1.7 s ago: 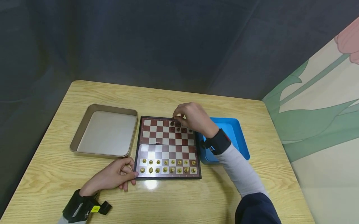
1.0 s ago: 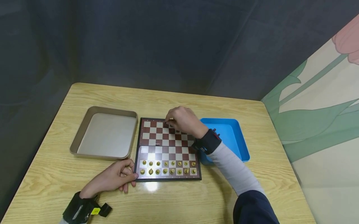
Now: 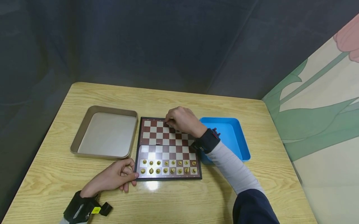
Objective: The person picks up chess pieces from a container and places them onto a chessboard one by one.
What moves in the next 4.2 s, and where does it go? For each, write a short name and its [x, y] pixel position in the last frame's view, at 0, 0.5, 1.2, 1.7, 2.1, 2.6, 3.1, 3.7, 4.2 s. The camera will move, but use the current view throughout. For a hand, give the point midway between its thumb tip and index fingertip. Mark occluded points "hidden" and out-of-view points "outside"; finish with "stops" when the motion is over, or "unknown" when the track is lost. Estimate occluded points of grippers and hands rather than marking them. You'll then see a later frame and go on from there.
right hand: [170, 122] [171, 122] [190, 118] [207, 121] [213, 128] [216, 134] [216, 139] stops

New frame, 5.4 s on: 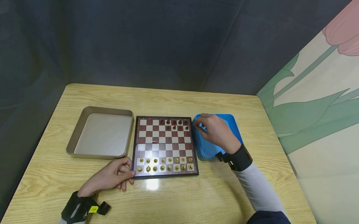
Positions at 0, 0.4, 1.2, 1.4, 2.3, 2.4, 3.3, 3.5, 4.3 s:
dark chess pawn: [195, 126] [181, 124] [169, 122] [167, 123] [163, 128] stops
right hand: [199, 128] [186, 125] [173, 122] [171, 123] [166, 126] [166, 126] [166, 127] [166, 126] [187, 120]

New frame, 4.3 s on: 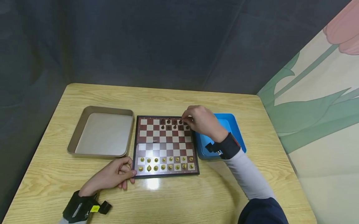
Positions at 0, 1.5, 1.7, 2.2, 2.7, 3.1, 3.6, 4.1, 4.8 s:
right hand: [187, 120] [217, 123] [216, 126] [214, 127] [215, 128] [216, 128] [219, 129] [221, 128] [214, 121]

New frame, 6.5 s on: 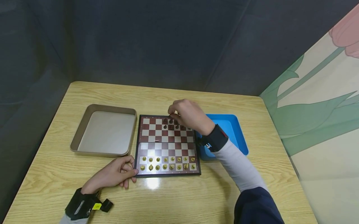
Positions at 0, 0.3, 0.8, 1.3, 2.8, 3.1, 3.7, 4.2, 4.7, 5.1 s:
dark chess bishop: [171, 116] [166, 116] [161, 117] [159, 120] stops
right hand: [174, 116] [169, 117] [165, 117] [161, 118] [170, 115] [181, 114] [208, 120] [217, 126] [218, 130] [217, 130]

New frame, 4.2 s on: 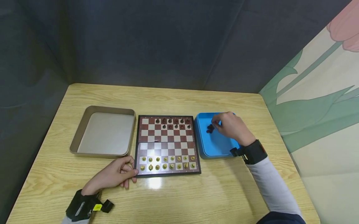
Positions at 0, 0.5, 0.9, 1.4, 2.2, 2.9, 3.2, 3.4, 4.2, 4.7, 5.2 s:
dark chess knight: hidden [214, 127] [215, 128] [213, 127] [215, 127] [206, 120] [196, 118] [189, 116] [166, 115] [157, 115] [152, 117]
right hand: [217, 124] [218, 128] [216, 128] [216, 128] [219, 127] [209, 121] [200, 118] [193, 116] [170, 114] [160, 113] [156, 116]

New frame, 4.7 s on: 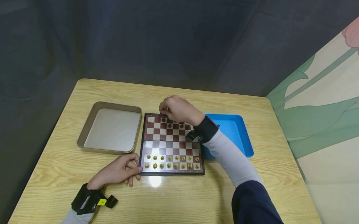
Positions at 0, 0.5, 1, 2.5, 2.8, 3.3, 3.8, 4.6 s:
dark chess knight: [162, 114] [158, 115] [157, 118] stops
right hand: [165, 112] [161, 115] [159, 117] [175, 113] [189, 113] [206, 121] [215, 129] [218, 135]

